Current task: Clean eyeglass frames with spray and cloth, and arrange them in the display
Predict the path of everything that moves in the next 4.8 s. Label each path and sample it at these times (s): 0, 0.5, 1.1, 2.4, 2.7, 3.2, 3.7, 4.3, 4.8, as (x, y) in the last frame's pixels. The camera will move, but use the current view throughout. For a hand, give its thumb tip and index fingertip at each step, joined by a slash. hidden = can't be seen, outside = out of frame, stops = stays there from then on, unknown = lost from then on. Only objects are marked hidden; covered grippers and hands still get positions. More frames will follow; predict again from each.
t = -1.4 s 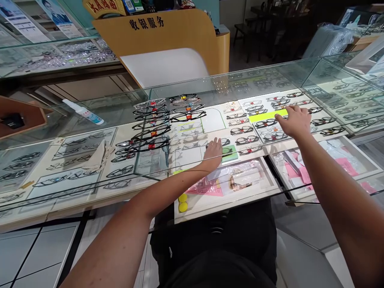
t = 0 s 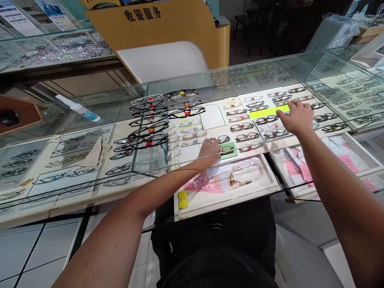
black eyeglasses with orange tag: (187, 113) (187, 113) (189, 112) (218, 129) (218, 130) stops
dark eyeglasses with red tag: (185, 106) (185, 106) (185, 106) (185, 106) (185, 106) (185, 106) (185, 106) (188, 103) (226, 123)
left hand: (220, 152)/(221, 153) (229, 184)/(222, 189) (184, 111)/(186, 113) (214, 131)/(215, 131) (213, 131)/(214, 132) (226, 156)/(226, 158) (198, 119)/(198, 124) (187, 103)/(188, 105) (217, 128)/(213, 129)

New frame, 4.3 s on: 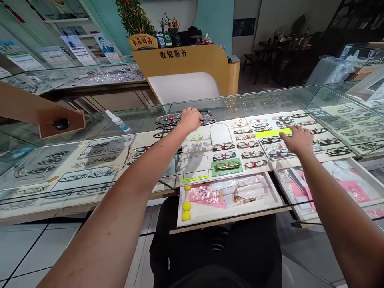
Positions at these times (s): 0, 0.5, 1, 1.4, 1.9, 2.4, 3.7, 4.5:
dark eyeglasses with red tag: (203, 122) (235, 140) (238, 171) (225, 142) stops
thin dark-framed eyeglasses: (199, 117) (199, 117) (199, 117) (199, 117) (199, 117) (199, 117) (201, 117) (247, 194)
left hand: (202, 122)/(202, 123) (227, 143)/(224, 144) (235, 173)/(233, 171) (219, 143)/(220, 143) (220, 139)/(221, 140) (233, 152)/(231, 158) (202, 122)/(198, 124) (240, 207)/(247, 201)

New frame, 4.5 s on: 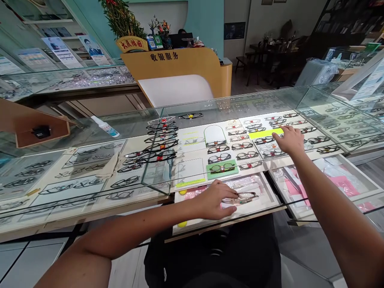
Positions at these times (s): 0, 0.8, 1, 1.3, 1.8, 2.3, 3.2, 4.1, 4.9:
thin dark-framed eyeglasses: (242, 198) (216, 137) stops
black eyeglasses with yellow tag: (191, 116) (191, 116) (191, 116) (191, 116) (191, 116) (191, 116) (234, 138) (214, 129) (214, 131)
left hand: (237, 211)/(244, 203) (220, 138)/(217, 137) (222, 139)/(219, 140) (221, 139)/(220, 140) (245, 232)/(230, 219) (190, 113)/(185, 117) (223, 154)/(226, 143) (221, 135)/(215, 129) (222, 131)/(217, 133)

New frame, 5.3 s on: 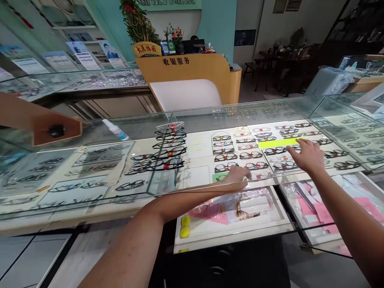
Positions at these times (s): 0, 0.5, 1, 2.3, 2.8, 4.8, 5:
black round eyeglasses with red tag: (166, 166) (166, 166) (168, 168) (200, 184) (200, 186) (196, 189) (196, 189)
left hand: (245, 181)/(249, 181) (194, 223)/(206, 237) (149, 172)/(159, 169) (196, 186)/(196, 185) (198, 188)/(197, 189) unknown

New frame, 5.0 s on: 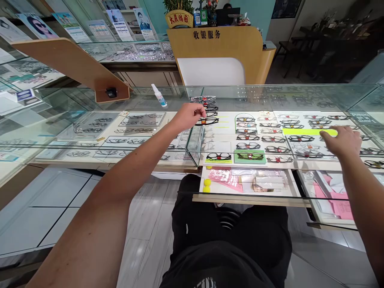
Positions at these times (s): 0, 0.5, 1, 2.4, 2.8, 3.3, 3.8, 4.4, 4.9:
black round eyeglasses with orange tag: (205, 122) (204, 122) (205, 122) (242, 181) (223, 146) (222, 146) (222, 145) (218, 145) (218, 145)
left hand: (198, 118)/(204, 119) (199, 118)/(204, 119) (199, 119)/(204, 121) (235, 177)/(233, 180) (220, 147)/(220, 148) (220, 145)/(220, 145) (221, 145)/(221, 145) (197, 153)/(193, 160) (156, 125)/(157, 119)
right hand: (321, 130)/(331, 128) (321, 131)/(330, 128) (321, 131)/(330, 128) (321, 130)/(331, 127) (321, 130)/(332, 128) (322, 130)/(332, 127) (322, 130)/(332, 128) (323, 130)/(333, 128) (230, 166)/(232, 172)

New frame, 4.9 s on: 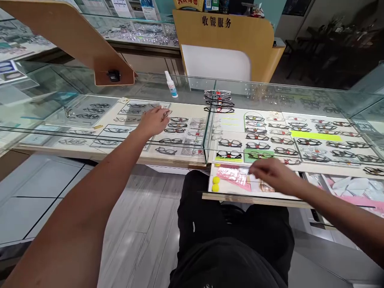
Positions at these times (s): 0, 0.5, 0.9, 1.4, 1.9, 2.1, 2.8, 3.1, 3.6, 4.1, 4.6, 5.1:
slim black eyeglasses: (219, 110) (219, 110) (219, 110) (219, 110) (216, 109) (216, 109) (214, 173) (226, 146) (225, 132) stops
right hand: (253, 167)/(253, 172) (231, 142)/(231, 142) (228, 141)/(229, 145) (209, 176)/(232, 178) (217, 117)/(218, 113) (215, 119)/(217, 114) (220, 198)/(216, 179) (221, 159)/(226, 145) (220, 138)/(224, 137) (220, 139)/(225, 140) (203, 158)/(217, 160) (229, 103)/(221, 105)

